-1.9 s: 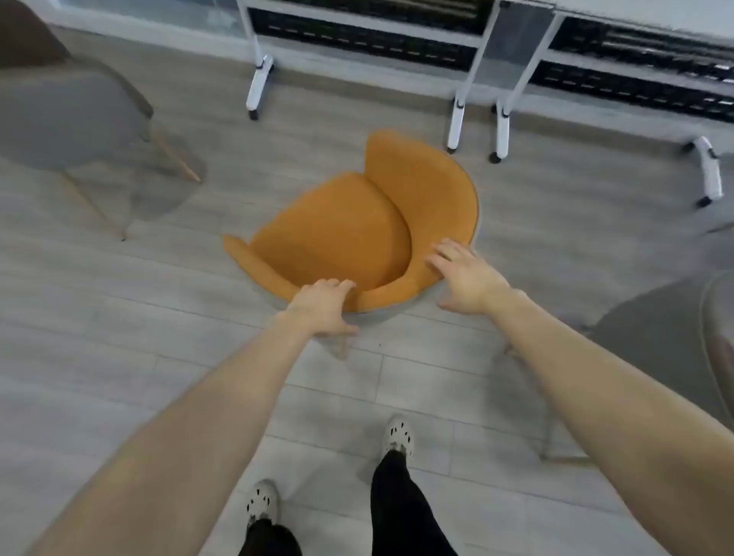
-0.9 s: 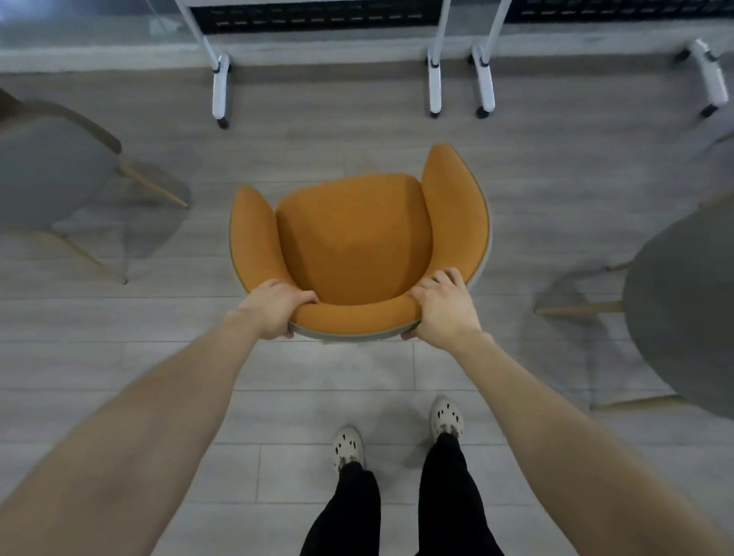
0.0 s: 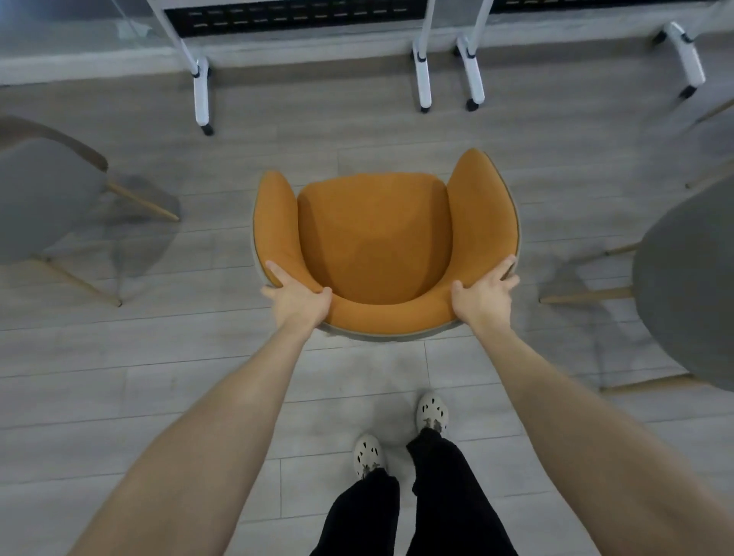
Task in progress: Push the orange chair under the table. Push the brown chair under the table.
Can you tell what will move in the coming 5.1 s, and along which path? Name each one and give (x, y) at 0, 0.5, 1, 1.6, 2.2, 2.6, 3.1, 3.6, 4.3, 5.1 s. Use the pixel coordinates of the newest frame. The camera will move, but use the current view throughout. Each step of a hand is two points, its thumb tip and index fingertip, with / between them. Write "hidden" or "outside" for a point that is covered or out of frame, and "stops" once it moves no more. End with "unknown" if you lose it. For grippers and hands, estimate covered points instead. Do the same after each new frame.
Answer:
orange armchair with gray back: (384, 246) (399, 159) (403, 100) (403, 72) (420, 33) (426, 36) stops
brown armchair with gray back: (44, 189) (44, 189) (44, 189) (44, 189) (44, 189) (44, 189) (44, 189) (44, 189) (44, 189) outside
left hand: (326, 291)/(265, 263) (353, 157)/(301, 129) (385, 84)/(350, 58) (382, 63)/(373, 58) (417, 10)/(404, 10) (363, 11)/(356, 1) (148, 123)/(139, 124) outside outside outside
right hand: (461, 286)/(518, 260) (477, 147)/(506, 122) (443, 73)/(451, 74) (430, 51)/(438, 50) outside outside (200, 57)/(198, 53) (63, 109)/(73, 103) outside outside

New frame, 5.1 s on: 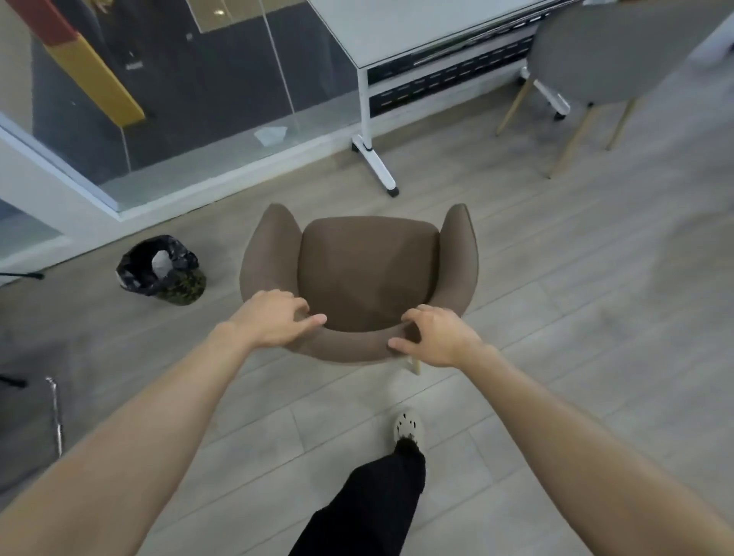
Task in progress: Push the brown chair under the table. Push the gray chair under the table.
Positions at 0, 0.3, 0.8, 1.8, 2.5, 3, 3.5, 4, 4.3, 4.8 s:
brown armchair with gray back: (361, 281) (365, 276) (378, 280) (417, 172) (398, 155) (366, 163) stops
left hand: (328, 314)/(308, 313) (286, 371)/(296, 314) (301, 353)/(316, 321) (407, 174)/(407, 161) (418, 125)/(408, 121) (580, 48)/(565, 49) outside outside outside outside
right hand: (389, 341)/(407, 323) (363, 380)/(393, 330) (358, 369)/(385, 336) (459, 169)/(463, 154) (467, 117)/(464, 96) (642, 90)/(648, 84) outside outside outside outside

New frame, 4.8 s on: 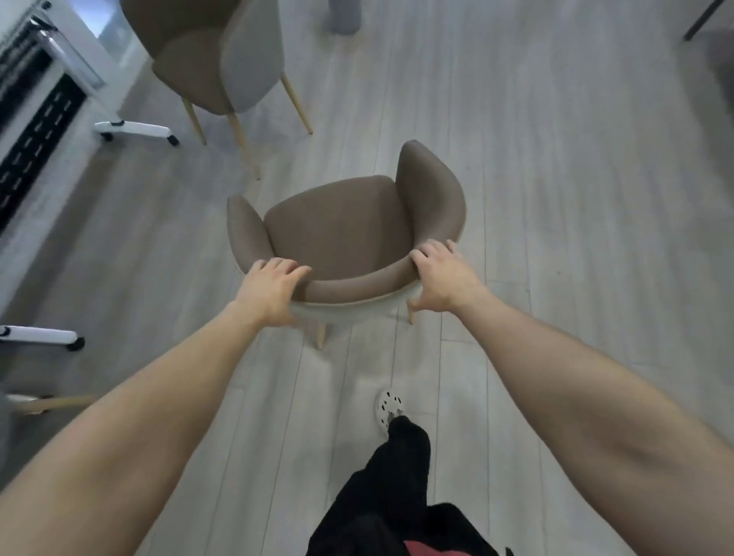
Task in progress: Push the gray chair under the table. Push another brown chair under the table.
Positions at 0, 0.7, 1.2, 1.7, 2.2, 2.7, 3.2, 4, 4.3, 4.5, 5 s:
brown armchair with gray back: (347, 235) (344, 240) (304, 255) (233, 234) (132, 241) (51, 256) (40, 261) outside (18, 272) stops
left hand: (302, 328)/(306, 270) (371, 309)/(356, 289) (402, 287)/(356, 283) (294, 237)/(262, 245) (160, 223)/(133, 244) (41, 265)/(12, 270) (27, 266)/outside (3, 209)/outside (91, 108)/(75, 113) (160, 63)/(147, 67) outside/(206, 2)
right hand: (409, 313)/(417, 266) (445, 255)/(426, 226) (417, 218)/(386, 202) (310, 177)/(281, 167) (181, 172)/(156, 167) (69, 195)/(48, 188) (53, 196)/(28, 191) (65, 158)/(48, 150) (190, 69)/(187, 64) (243, 18)/(241, 13) outside

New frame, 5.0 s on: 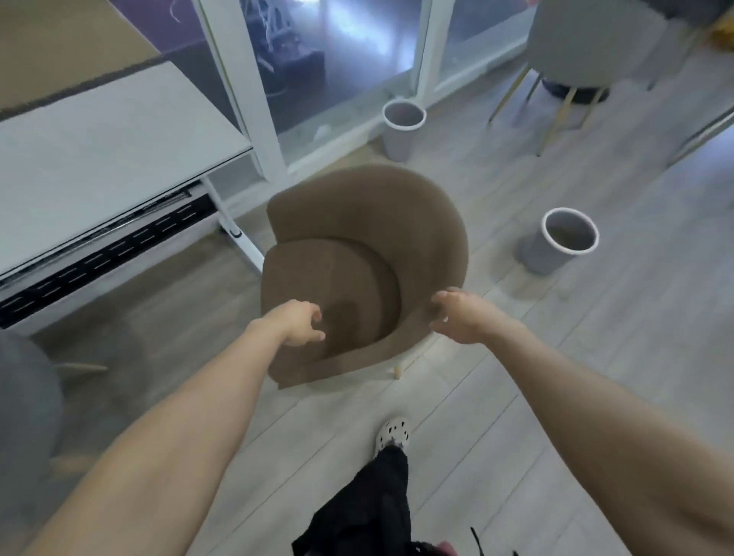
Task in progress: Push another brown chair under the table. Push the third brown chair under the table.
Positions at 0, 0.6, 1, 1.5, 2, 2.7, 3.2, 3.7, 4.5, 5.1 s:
brown armchair with gray back: (361, 275) (361, 275) (353, 268) (349, 278) (329, 283) (244, 228) (225, 219) (262, 229) (262, 229) hidden
left hand: (325, 337)/(317, 320) (367, 291)/(350, 291) (474, 281)/(422, 281) (454, 287)/(424, 280) (397, 338)/(373, 314) (277, 275)/(260, 257) (248, 263)/(232, 245) (147, 345)/(121, 347) outside unknown
right hand: (431, 325)/(436, 305) (424, 216)/(411, 202) (453, 210)/(407, 205) (450, 234)/(413, 219) (427, 285)/(399, 258) (316, 233)/(301, 216) (288, 220)/(276, 204) (190, 285)/(177, 268) outside outside

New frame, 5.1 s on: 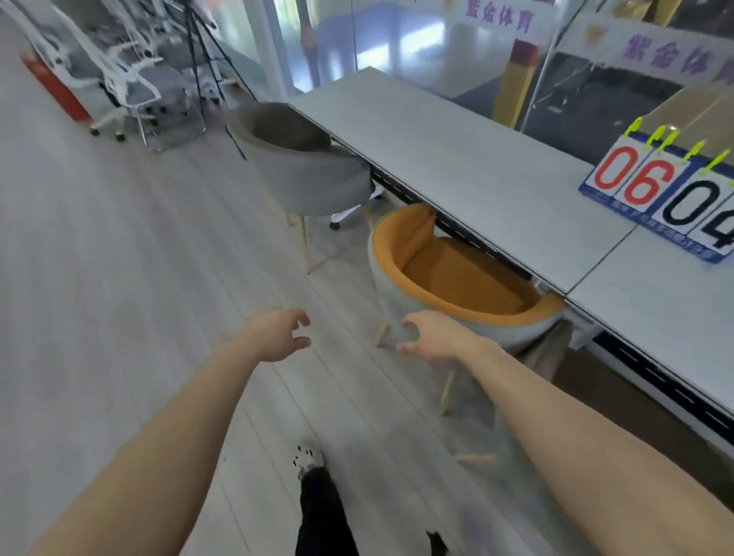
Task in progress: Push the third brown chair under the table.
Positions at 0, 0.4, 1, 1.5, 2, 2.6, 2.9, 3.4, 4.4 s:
brown armchair with gray back: (298, 155) (298, 155) (298, 155) (292, 149) (294, 157) (285, 164) (279, 177) (275, 176) (266, 177)
left hand: (311, 339)/(304, 324) (248, 238)/(251, 230) (225, 138)/(230, 135) (223, 129)/(250, 128) (234, 140)/(252, 143) (224, 158)/(240, 158) (217, 173)/(233, 172) (209, 174)/(229, 173) (203, 176)/(222, 181)
right hand: (396, 347)/(405, 322) (309, 248)/(326, 237) (272, 157)/(288, 157) (246, 152)/(276, 160) (260, 167)/(274, 162) (252, 182)/(267, 177) (247, 198)/(263, 191) (222, 194)/(248, 194) (223, 199)/(244, 206)

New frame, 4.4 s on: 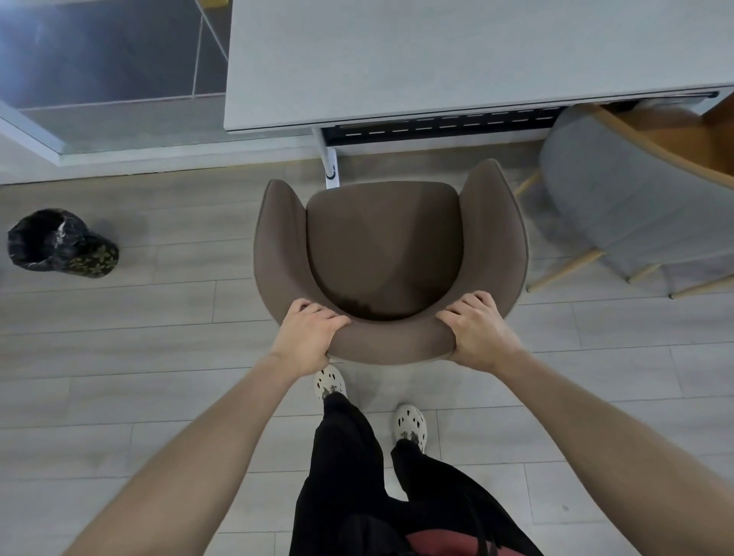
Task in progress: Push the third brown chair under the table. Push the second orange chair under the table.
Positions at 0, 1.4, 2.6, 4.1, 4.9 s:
orange armchair with gray back: (648, 183) (648, 183) (648, 183) (650, 268) (621, 230)
left hand: (316, 358)/(342, 331) (333, 383)/(345, 336) (715, 238)/(697, 193) outside (703, 319)/(704, 289)
right hand: (436, 351)/(445, 326) (432, 376)/(440, 329) outside outside outside

